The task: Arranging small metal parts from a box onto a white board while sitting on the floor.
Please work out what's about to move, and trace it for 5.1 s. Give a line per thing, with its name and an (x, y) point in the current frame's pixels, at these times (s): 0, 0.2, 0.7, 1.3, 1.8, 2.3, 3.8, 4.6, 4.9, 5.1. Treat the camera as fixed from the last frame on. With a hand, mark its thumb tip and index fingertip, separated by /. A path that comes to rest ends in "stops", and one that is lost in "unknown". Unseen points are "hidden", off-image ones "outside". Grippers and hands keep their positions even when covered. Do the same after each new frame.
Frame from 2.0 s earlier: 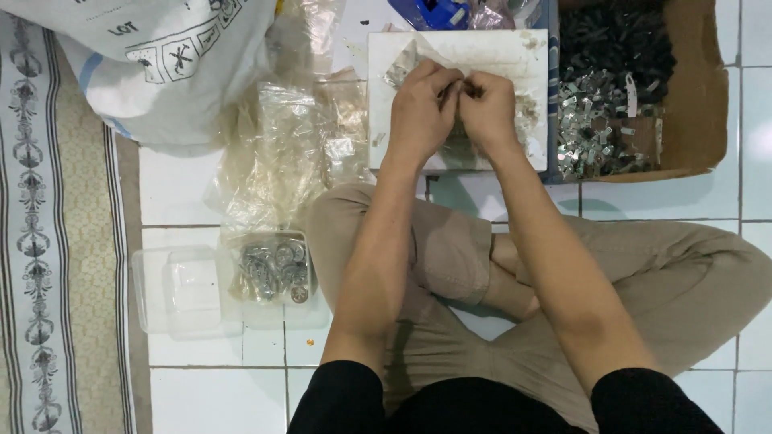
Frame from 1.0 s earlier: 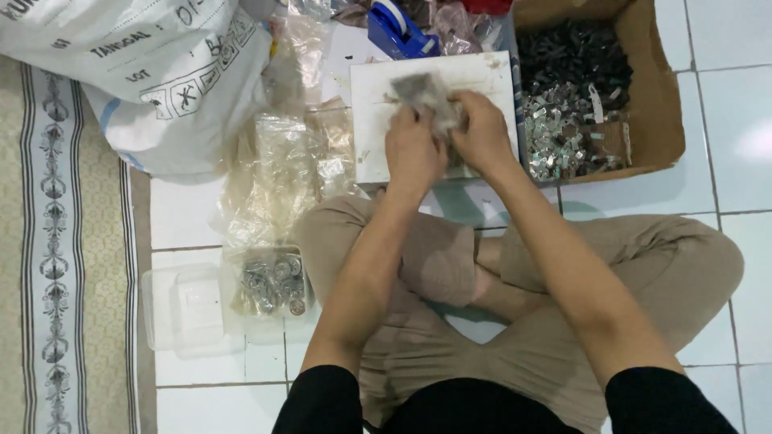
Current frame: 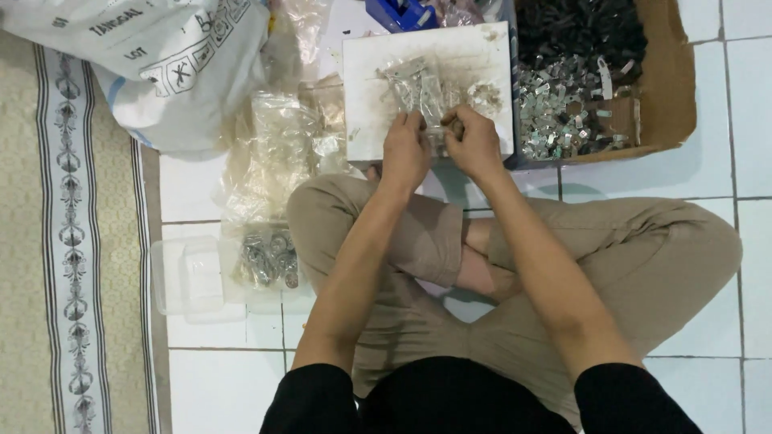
clear plastic bag filled with metal parts: (417, 92) (417, 92) (421, 98) (434, 97) (427, 94) (423, 101) (424, 101) (422, 90) (420, 83) (417, 89)
left hand: (420, 137)/(424, 128) (414, 142)/(419, 136) (421, 154)/(421, 138) (431, 93)/(425, 54) (417, 119)/(418, 88) (422, 155)/(424, 150) (418, 150)/(423, 142) (415, 115)/(411, 119) (422, 113)/(416, 95) (439, 154)/(435, 118)
right hand: (450, 134)/(444, 122) (449, 137)/(440, 118) (448, 145)/(436, 139) (447, 136)/(442, 146) (462, 144)/(456, 129) (461, 144)/(451, 131) (449, 154)/(449, 139) (446, 108)/(451, 108) (445, 104)/(451, 108) (439, 112)/(440, 90)

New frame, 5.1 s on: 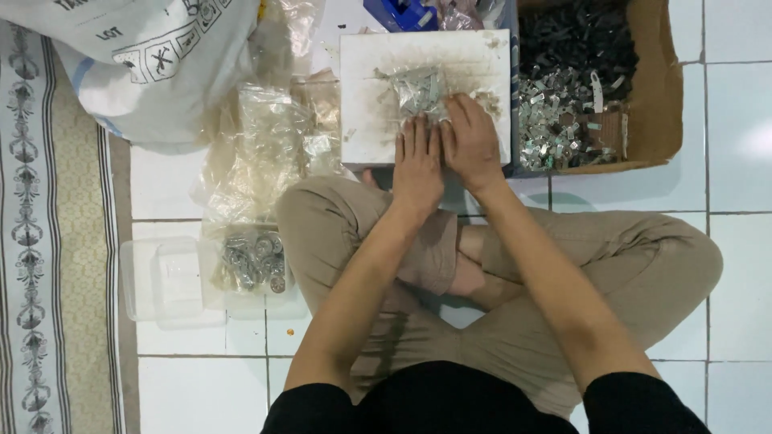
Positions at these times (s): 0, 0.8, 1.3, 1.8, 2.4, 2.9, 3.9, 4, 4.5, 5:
clear plastic bag filled with metal parts: (420, 93) (420, 91) (424, 93) (424, 92) (424, 92) (421, 90) (423, 85) (423, 86) (416, 93) (441, 106)
strip of clear tape: hidden hidden hidden outside (437, 8) (440, 6) (438, 90) (437, 92) hidden hidden
left hand: (437, 159)/(436, 124) (468, 162)/(443, 115) (468, 165)/(445, 119) (462, 166)/(444, 117) (458, 165)/(446, 117) (458, 165)/(443, 115) (453, 160)/(438, 115) (454, 156)/(438, 115) (446, 147)/(431, 117) (435, 120)/(443, 111)
right hand: (441, 118)/(443, 96) (462, 54)/(462, 41) (417, 4)/(423, 3) (422, 2)/(423, 3) (432, 17)/(437, 1) (444, 9)/(443, 3) (439, 97)/(438, 85) (437, 99)/(439, 86) (472, 89)/(484, 84) (470, 127)/(479, 65)

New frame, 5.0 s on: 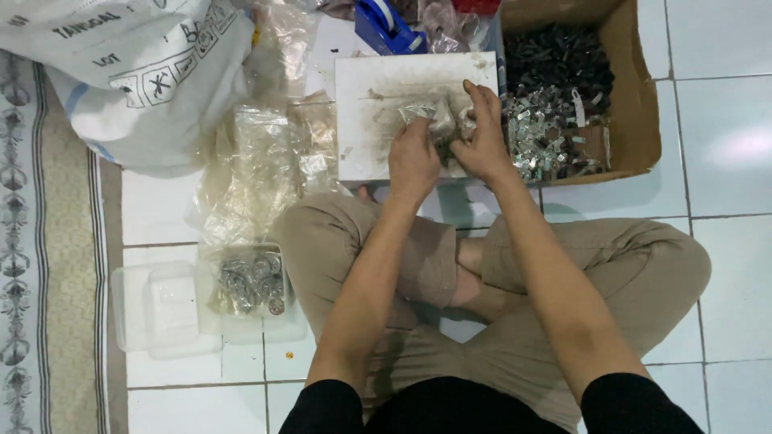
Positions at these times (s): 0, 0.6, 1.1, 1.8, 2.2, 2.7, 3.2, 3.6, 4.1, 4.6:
clear plastic bag filled with metal parts: (431, 121) (454, 128) (439, 121) (435, 126) (425, 125) (426, 120) (333, 139) (231, 284) (233, 272) (252, 278)
left hand: (426, 134)/(433, 125) (434, 117)/(422, 121) (418, 131)/(395, 121) (439, 155)/(420, 117) (406, 137)/(379, 115) (395, 139)/(387, 126) (314, 174)/(267, 141) (203, 327)/(168, 324) (277, 311)/(233, 284) (282, 269)/(269, 249)
right hand: (459, 140)/(465, 81) (470, 118)/(485, 124) (471, 117)/(473, 95) (424, 162)/(429, 123) (459, 120)/(464, 104) (441, 113)/(450, 107) (346, 122)/(342, 124) (214, 263)/(215, 267) (261, 290)/(244, 279) (307, 263)/(300, 244)

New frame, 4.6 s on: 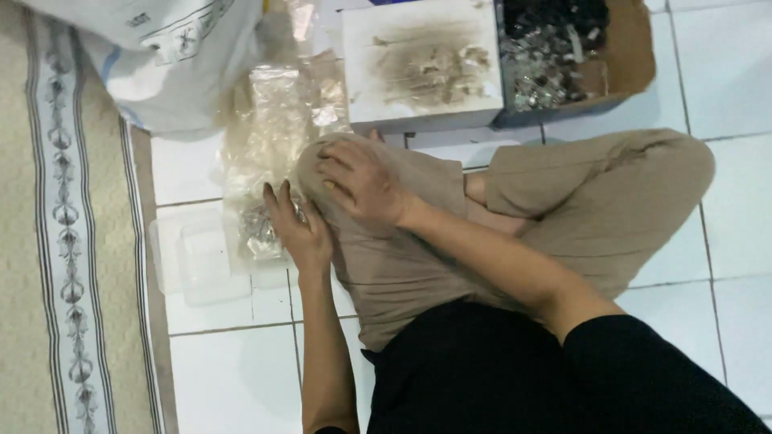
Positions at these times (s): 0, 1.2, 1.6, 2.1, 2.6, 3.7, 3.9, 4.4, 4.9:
bunch of small silver metal parts: hidden hidden hidden (534, 87) (533, 79) (439, 70) stops
left hand: (300, 197)/(287, 181) (503, 174)/(498, 163) (509, 162)/(499, 165) (553, 49)/(556, 49) (553, 48)/(556, 46) (434, 59)/(436, 57) (427, 62)/(426, 54) (470, 40)/(471, 26) (528, 108)/(529, 104)
right hand: (323, 183)/(315, 166) (520, 155)/(520, 147) (601, 79)/(595, 72) (530, 115)/(534, 79) (553, 94)/(540, 96) (448, 49)/(440, 45) (459, 52)/(443, 41) (559, 48)/(556, 35) (548, 112)/(545, 108)

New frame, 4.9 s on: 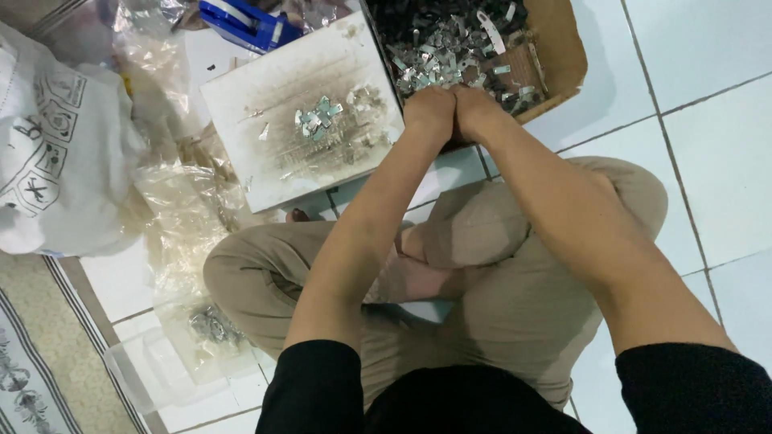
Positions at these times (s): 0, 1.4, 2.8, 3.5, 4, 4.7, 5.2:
left hand: (437, 114)/(436, 109) (426, 76)/(434, 78) (344, 98)/(333, 84) (441, 114)/(453, 112) (425, 106)/(428, 101) (279, 112)/(292, 84) (304, 133)/(309, 118)
right hand: (457, 116)/(455, 109) (439, 89)/(429, 86) (431, 71)/(429, 59) (471, 108)/(464, 112) (452, 107)/(443, 104) (336, 117)/(329, 83) (327, 125)/(306, 88)

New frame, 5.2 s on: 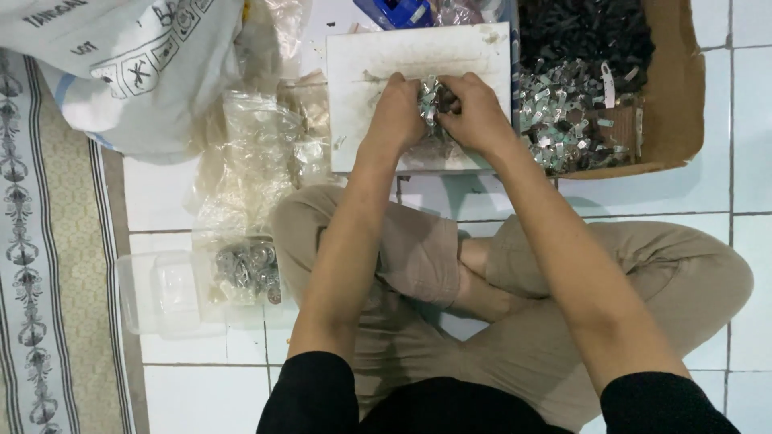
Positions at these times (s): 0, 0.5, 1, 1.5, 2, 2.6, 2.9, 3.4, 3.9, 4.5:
small empty clear plastic bag: hidden hidden (313, 155) (311, 165) (407, 95) (450, 142) stops
left hand: (410, 118)/(421, 105) (411, 118)/(408, 98) (325, 164)/(296, 156) (300, 165)/(301, 164) (390, 94)/(396, 86) (458, 168)/(447, 146) (446, 160)/(446, 139) (437, 147)/(444, 136) (439, 149)/(442, 143) (446, 147)/(442, 149)
right hand: (442, 117)/(438, 76) (438, 122)/(434, 90) (442, 123)/(437, 94) (440, 126)/(439, 96) (470, 113)/(468, 96) (456, 145)/(461, 128) (456, 142)/(450, 134) (452, 146)/(448, 132) (463, 137)/(459, 130) (452, 148)/(448, 139)

